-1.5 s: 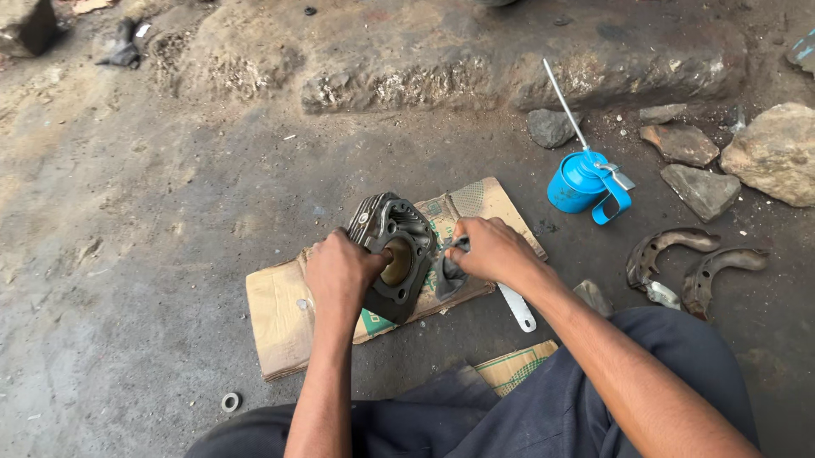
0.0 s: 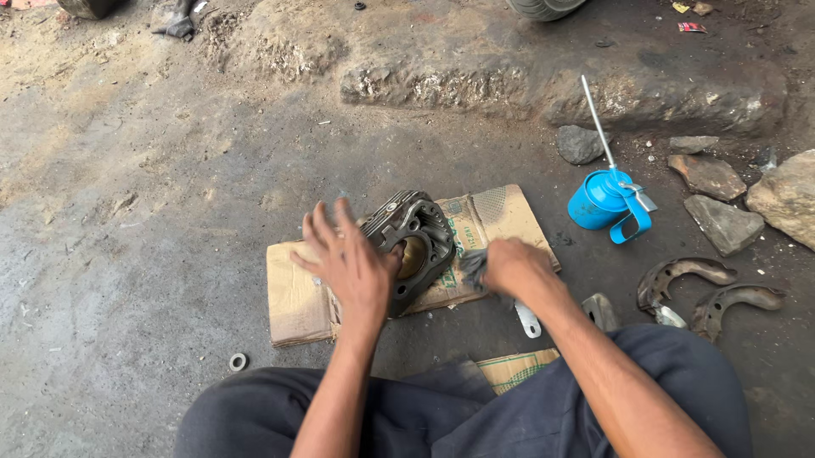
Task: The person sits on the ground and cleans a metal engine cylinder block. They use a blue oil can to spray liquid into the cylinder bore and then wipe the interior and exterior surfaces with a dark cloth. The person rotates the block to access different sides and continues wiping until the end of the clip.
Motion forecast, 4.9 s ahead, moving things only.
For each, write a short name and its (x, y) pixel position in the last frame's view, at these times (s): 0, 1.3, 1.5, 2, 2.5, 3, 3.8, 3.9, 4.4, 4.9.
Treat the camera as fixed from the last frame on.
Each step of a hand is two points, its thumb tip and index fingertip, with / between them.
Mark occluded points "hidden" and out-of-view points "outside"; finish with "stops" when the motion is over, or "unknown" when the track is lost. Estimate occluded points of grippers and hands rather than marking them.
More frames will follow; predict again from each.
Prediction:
metal engine cylinder block: (407, 252) (360, 259) (360, 259) (360, 259) (375, 260) (381, 232) (373, 261) (376, 256) (377, 252) (390, 257)
dark grey cloth: (474, 267) (483, 271) (480, 256) (478, 304) (485, 238) (452, 289) (499, 257) (476, 280) (452, 304) (429, 312)
left hand: (393, 256)/(336, 205) (484, 278)/(454, 245) (453, 281)/(433, 265) (419, 249)/(415, 239) (366, 258)/(322, 258) (372, 238)/(329, 251) (358, 248)/(323, 230) (360, 245)/(333, 215) (359, 237)/(351, 192) (381, 225)/(395, 189)
right hand: (486, 275)/(497, 264) (490, 231)/(471, 225) (504, 220)/(489, 209) (496, 263)/(467, 258) (493, 223)/(482, 220) (453, 295)/(454, 285) (500, 212)/(491, 231) (472, 242)/(470, 252) (450, 289)/(471, 289) (445, 299)/(439, 292)

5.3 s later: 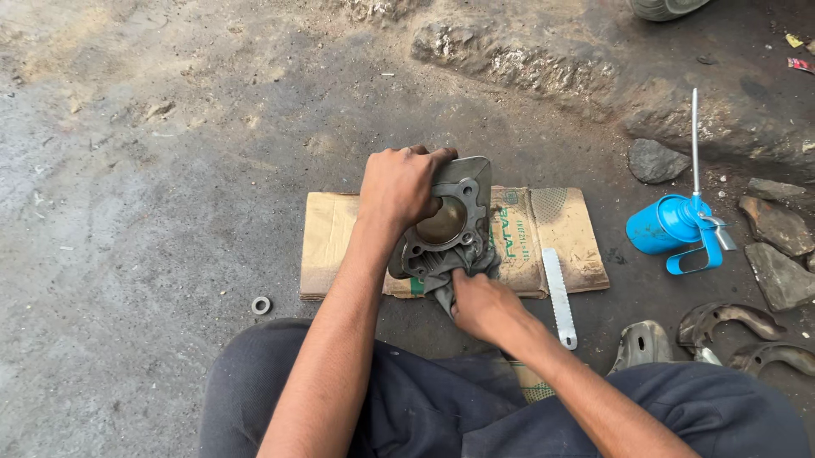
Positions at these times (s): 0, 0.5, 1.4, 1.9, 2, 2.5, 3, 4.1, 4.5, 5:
dark grey cloth: (452, 271) (444, 277) (458, 272) (474, 276) (466, 276) (458, 279) (479, 293) (481, 292) (454, 279) (475, 278)
left hand: (425, 194)/(453, 150) (427, 194)/(455, 148) (435, 193)/(459, 149) (436, 200)/(464, 152) (433, 198)/(461, 150) (429, 202)/(453, 153) (431, 199)/(454, 151) (428, 199)/(452, 151) (425, 193)/(450, 149) (455, 186)/(423, 152)
right hand: (463, 304)/(463, 284) (445, 289)/(451, 259) (425, 316)/(451, 285) (409, 289)/(432, 272) (413, 298)/(435, 278) (429, 313)/(438, 298) (399, 292)/(413, 286) (391, 285)/(415, 273) (420, 309)/(430, 299) (479, 249)/(477, 261)

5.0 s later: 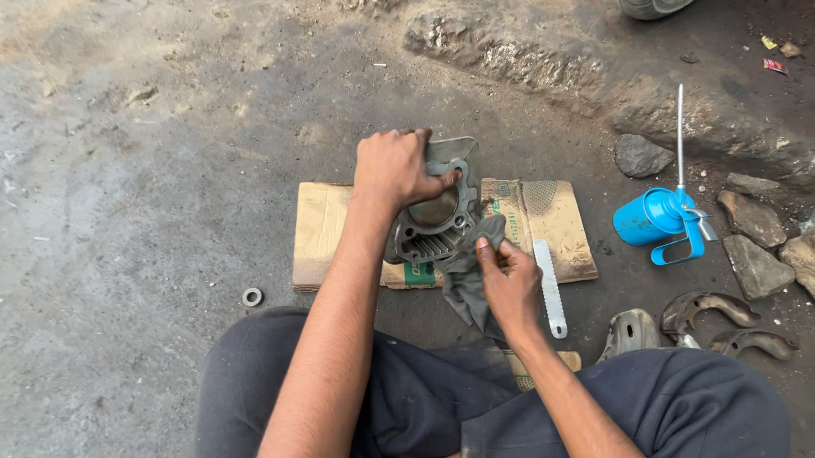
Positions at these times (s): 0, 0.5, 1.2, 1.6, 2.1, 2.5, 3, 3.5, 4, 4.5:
dark grey cloth: (471, 274) (423, 262) (468, 274) (461, 271) (431, 272) (515, 233) (472, 237) (472, 240) (450, 248) (479, 250)
right hand: (476, 245)/(472, 257) (408, 289)/(437, 245) (410, 291)/(420, 250) (409, 303)/(416, 263) (423, 283)/(410, 277) (497, 250)/(497, 251) (479, 257)/(454, 234) (470, 271)/(444, 237) (469, 256)/(445, 231) (496, 285)/(493, 238)

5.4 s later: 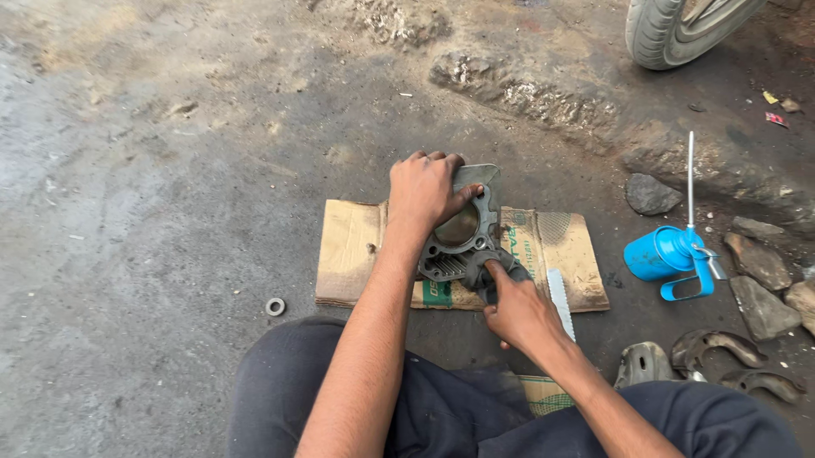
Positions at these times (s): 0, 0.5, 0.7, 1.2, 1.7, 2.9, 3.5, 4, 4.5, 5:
dark grey cloth: (494, 271) (506, 271) (497, 265) (508, 272) (508, 280) (503, 290) stops
right hand: (493, 308)/(486, 263) (481, 285)/(470, 252) (484, 285)/(473, 252) (478, 278)/(467, 261) (473, 303)/(463, 266) (439, 315)/(455, 263) (463, 323)/(460, 266) (450, 308)/(446, 264) (438, 304)/(440, 260) (436, 303)/(444, 256)

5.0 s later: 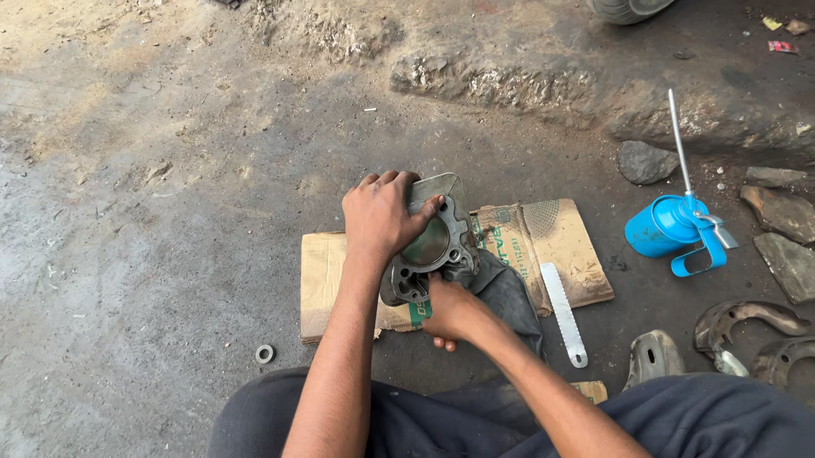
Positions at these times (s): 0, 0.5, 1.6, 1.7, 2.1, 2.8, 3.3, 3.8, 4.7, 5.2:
dark grey cloth: (504, 293) (503, 285) (502, 289) (500, 285) (499, 293) (495, 297) (497, 295) (502, 299) (492, 302) (482, 312)
right hand: (432, 322)/(437, 270) (430, 321)/(438, 286) (446, 345)/(445, 280) (450, 342)/(442, 280) (424, 333)/(441, 275) (434, 351)/(441, 290) (416, 327)/(431, 276) (406, 328)/(418, 287) (410, 353)/(413, 297) (398, 361)/(405, 299)

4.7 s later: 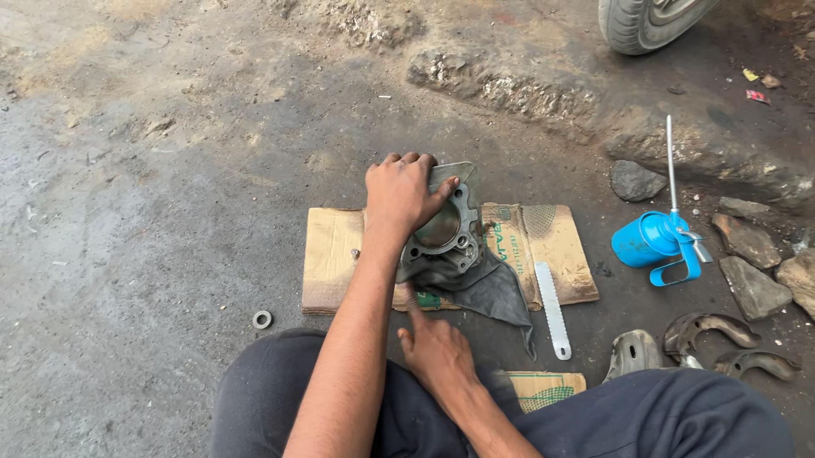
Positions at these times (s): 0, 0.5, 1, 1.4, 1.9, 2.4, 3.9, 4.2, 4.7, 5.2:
dark grey cloth: (486, 289) (476, 297) (470, 296) (479, 303) (413, 239) (405, 272) (492, 200) (498, 271) (497, 234) (489, 262)
left hand: (456, 181)/(428, 170) (453, 183)/(427, 170) (448, 183)/(426, 167) (446, 158)/(428, 161) (384, 112)/(407, 126) (379, 109)/(408, 122) (440, 153)/(425, 149) (436, 164)/(419, 156) (442, 169)/(423, 161) (442, 176)/(416, 167)
right hand: (403, 331)/(411, 277) (390, 338)/(403, 278) (393, 330)/(406, 283) (399, 278)/(395, 273) (407, 283)/(391, 250) (391, 210)/(386, 183) (497, 210)/(490, 185) (520, 258)/(509, 243) (489, 229)/(493, 213) (485, 244)/(485, 235)

